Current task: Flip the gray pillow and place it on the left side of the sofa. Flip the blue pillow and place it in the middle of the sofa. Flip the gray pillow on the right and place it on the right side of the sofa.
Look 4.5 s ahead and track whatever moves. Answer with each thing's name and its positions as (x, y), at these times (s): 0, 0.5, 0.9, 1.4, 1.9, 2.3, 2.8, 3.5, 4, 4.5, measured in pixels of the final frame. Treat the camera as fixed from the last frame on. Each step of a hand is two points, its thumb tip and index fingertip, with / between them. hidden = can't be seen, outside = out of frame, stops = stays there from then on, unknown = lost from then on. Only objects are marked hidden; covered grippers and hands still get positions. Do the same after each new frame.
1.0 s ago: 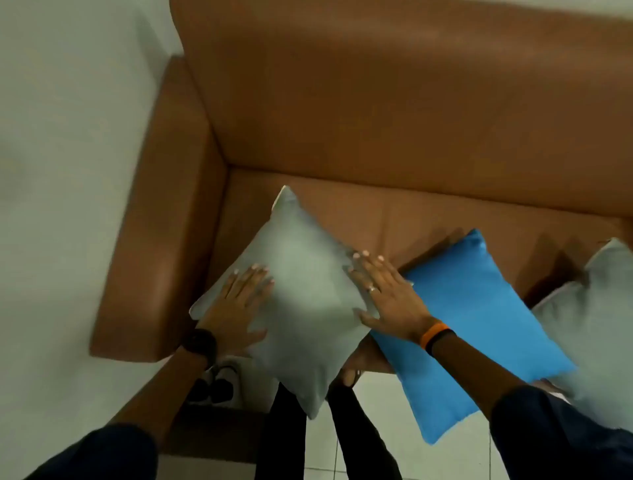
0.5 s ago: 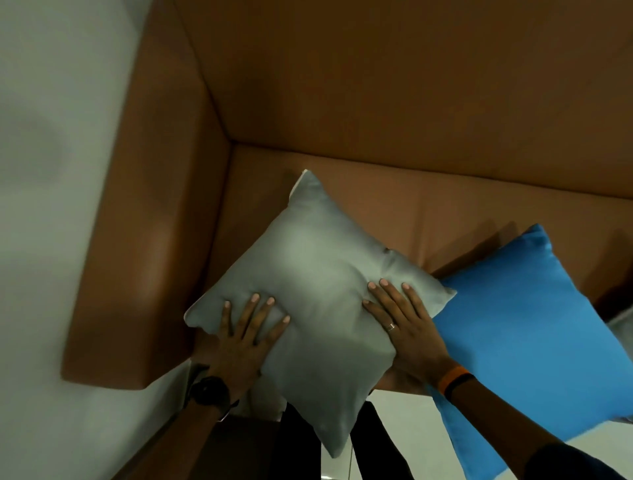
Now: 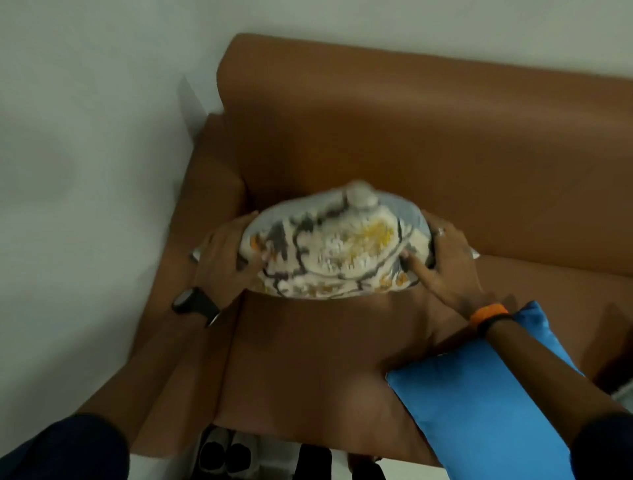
gray pillow with floral side: (334, 245) (324, 196) (313, 202) stops
blue pillow with fan-patterned side: (494, 406) (494, 406) (494, 406) (516, 422) (564, 427) (593, 273) (581, 241) (565, 252) stops
left hand: (267, 250)/(254, 220) (254, 201)/(234, 179) (377, 365)/(378, 326) (453, 458)/(475, 422) (499, 434)/(493, 372) (564, 276)/(523, 239) (568, 265)/(524, 224) outside outside outside
right hand: (402, 246)/(413, 220) (394, 199)/(411, 171) (506, 363)/(506, 321) outside/(565, 448) outside outside outside outside outside outside

